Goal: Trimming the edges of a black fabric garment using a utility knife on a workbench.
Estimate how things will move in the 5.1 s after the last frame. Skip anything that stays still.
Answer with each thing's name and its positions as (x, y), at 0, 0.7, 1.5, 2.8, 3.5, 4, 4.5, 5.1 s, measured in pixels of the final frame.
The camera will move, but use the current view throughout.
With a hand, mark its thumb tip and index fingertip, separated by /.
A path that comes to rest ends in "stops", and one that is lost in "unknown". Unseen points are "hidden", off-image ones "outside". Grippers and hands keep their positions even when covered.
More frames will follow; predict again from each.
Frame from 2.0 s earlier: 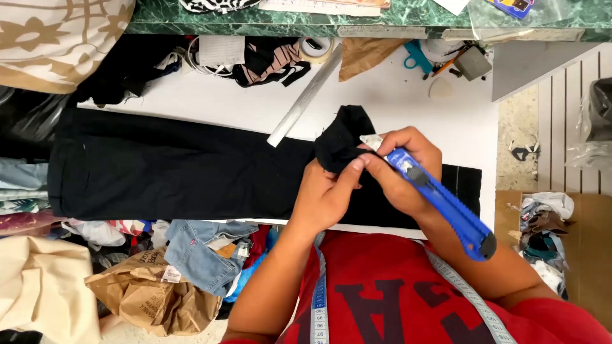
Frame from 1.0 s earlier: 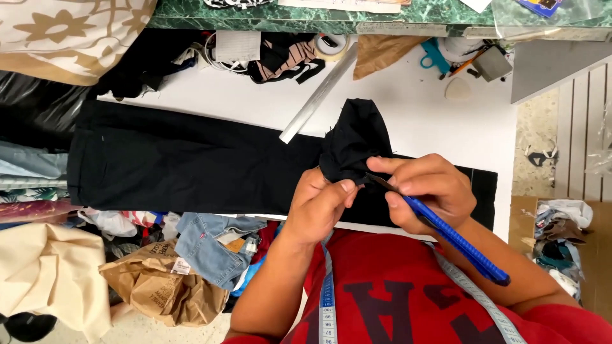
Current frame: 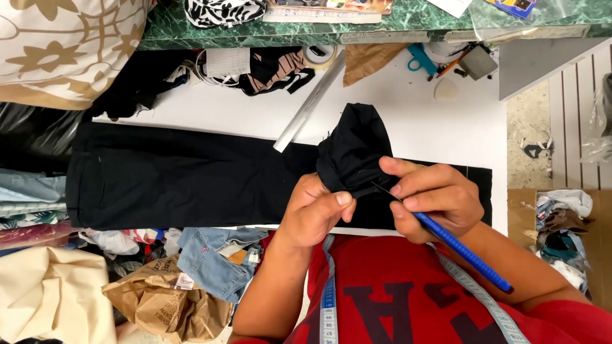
blue utility knife: (447, 240) (457, 239) (442, 212) (441, 233) (468, 213) (443, 179) (458, 163) (457, 201)
black trousers: (253, 183) (250, 183) (250, 184) (255, 184) (259, 184) (265, 185) (270, 187) (273, 195)
left hand: (347, 201)/(348, 224) (342, 201)/(346, 225) (330, 183)/(341, 207) (346, 187)/(347, 205) (342, 195)/(344, 207) (368, 240)/(373, 230) (350, 248)/(344, 235) (363, 219)/(353, 194)
right hand: (395, 204)/(409, 206) (402, 202)/(419, 202) (374, 185)/(400, 160) (379, 193)/(388, 192) (432, 185)/(420, 174) (433, 171)/(443, 152) (431, 155)/(437, 145) (423, 189)/(427, 179)

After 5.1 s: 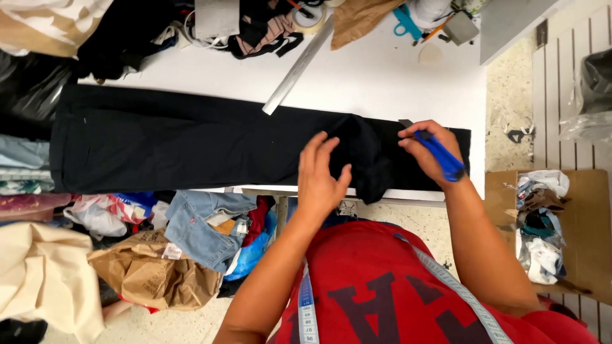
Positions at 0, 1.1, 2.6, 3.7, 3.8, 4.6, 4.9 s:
blue utility knife: (435, 152) (490, 186) (459, 192) (460, 187) (461, 183) (456, 146) (458, 153)
black trousers: (258, 145) (256, 153) (242, 153) (288, 197) (291, 191) (353, 164) (340, 160)
left hand: (346, 167)/(336, 140) (267, 145)/(259, 124) (264, 147)/(257, 126) (453, 199)/(429, 180) (443, 190)/(425, 175) (447, 191)/(439, 180) (449, 184)/(435, 177)
right hand: (403, 142)/(407, 132) (461, 168)/(481, 160) (427, 179)/(452, 167) (438, 194)/(440, 174) (438, 188)/(441, 171) (451, 133)/(441, 135) (453, 144)/(440, 142)

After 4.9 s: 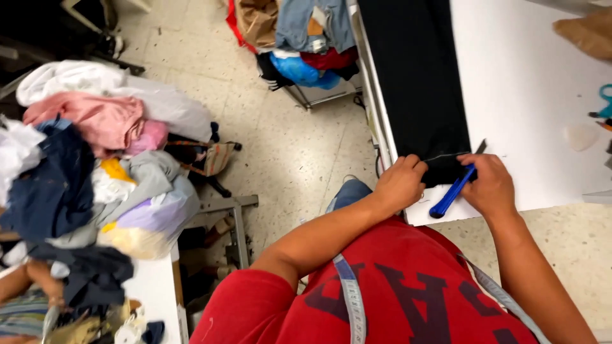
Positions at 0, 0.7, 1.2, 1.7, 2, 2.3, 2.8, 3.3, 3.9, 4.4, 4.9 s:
blue utility knife: (456, 185) (456, 196) (468, 200) (456, 170) (495, 188) (476, 206) (481, 178) (477, 200) (466, 204) (473, 211) (481, 212)
black trousers: (414, 67) (413, 69) (411, 51) (413, 47) (424, 57) (423, 62) (442, 54) (421, 56) (429, 67) (427, 69) (422, 60)
left hand: (420, 184)/(423, 170) (428, 197)/(428, 171) (412, 207)/(411, 203) (439, 205)/(447, 167) (407, 196)/(413, 187) (409, 195)/(407, 196) (437, 174)/(445, 164) (409, 196)/(411, 174) (449, 194)/(448, 162) (435, 203)/(436, 171) (438, 204)/(437, 177)
right hand: (465, 179)/(464, 163) (453, 179)/(467, 177) (461, 197)/(470, 178) (441, 149)/(452, 145) (480, 172)/(496, 165) (449, 195)/(464, 187) (462, 169)/(477, 158) (473, 184)/(472, 178) (448, 188)/(451, 177) (454, 198)/(460, 190) (467, 193)/(468, 195)

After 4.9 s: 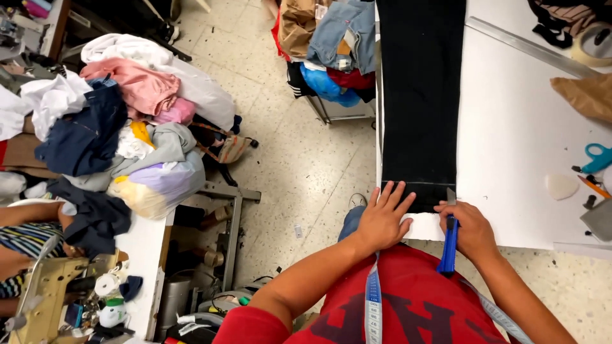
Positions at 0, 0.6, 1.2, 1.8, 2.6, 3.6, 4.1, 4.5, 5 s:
blue utility knife: (449, 236) (449, 237) (449, 238) (450, 237) (446, 219) (445, 214) (456, 201) (455, 225) (465, 218)
black trousers: (421, 86) (421, 84) (421, 87) (420, 90) (416, 81) (417, 84) (420, 98) stops
left hand: (411, 219)/(415, 194) (401, 230)/(408, 214) (405, 215)/(413, 202) (410, 212)/(414, 199) (400, 196)/(405, 195) (388, 195)/(388, 191) (381, 185)/(388, 184) (384, 210)/(387, 199) (390, 210)/(390, 207)
right hand: (441, 216)/(441, 217) (441, 219)/(442, 218) (442, 220)/(442, 219) (444, 215)/(444, 214) (443, 203)/(445, 194) (441, 204)/(445, 190) (449, 178)/(459, 175) (450, 214)/(451, 204) (449, 211)/(456, 200)

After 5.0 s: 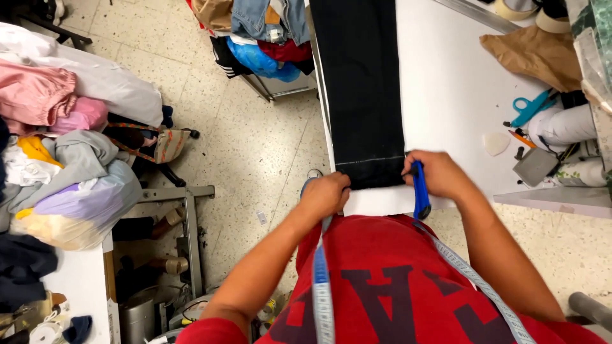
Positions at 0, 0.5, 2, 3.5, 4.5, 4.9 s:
blue utility knife: (419, 185) (433, 176) (474, 54) (443, 131) (448, 139) (455, 144)
black trousers: (360, 72) (358, 64) (374, 62) (368, 50) (371, 44) (369, 38)
left hand: (348, 191)/(347, 187) (370, 186)/(377, 162) (361, 62)/(380, 63) (389, 74)/(389, 76) (398, 71)/(396, 75) (403, 74)/(392, 77)
right hand: (403, 181)/(408, 169) (408, 159)/(415, 152) (404, 58)/(420, 48) (412, 82)/(407, 73) (415, 89)/(412, 84) (423, 90)/(420, 87)

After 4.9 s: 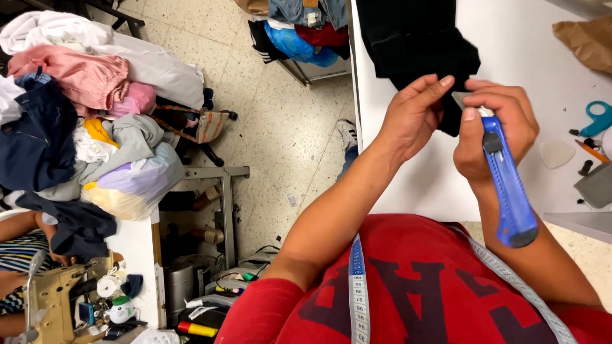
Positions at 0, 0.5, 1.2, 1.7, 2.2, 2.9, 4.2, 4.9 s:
blue utility knife: (500, 170) (511, 153) (489, 150) (491, 151) (496, 159) (490, 142) (513, 156) (488, 162)
black trousers: (413, 40) (418, 43) (416, 30) (413, 31) (413, 30) (411, 40) (417, 24) (417, 18)
left hand: (450, 80)/(437, 83) (440, 81)/(432, 83) (434, 78)/(429, 88) (424, 76)/(421, 87) (423, 74)/(423, 81) (420, 88)/(426, 92) (425, 86)/(431, 91) (419, 80)/(427, 84)
right hand: (469, 107)/(466, 100) (475, 97)/(486, 88) (461, 94)/(467, 96) (450, 101)/(456, 104) (445, 113)/(445, 118) (444, 97)/(461, 101) (460, 112)/(462, 109) (450, 111)/(452, 110)

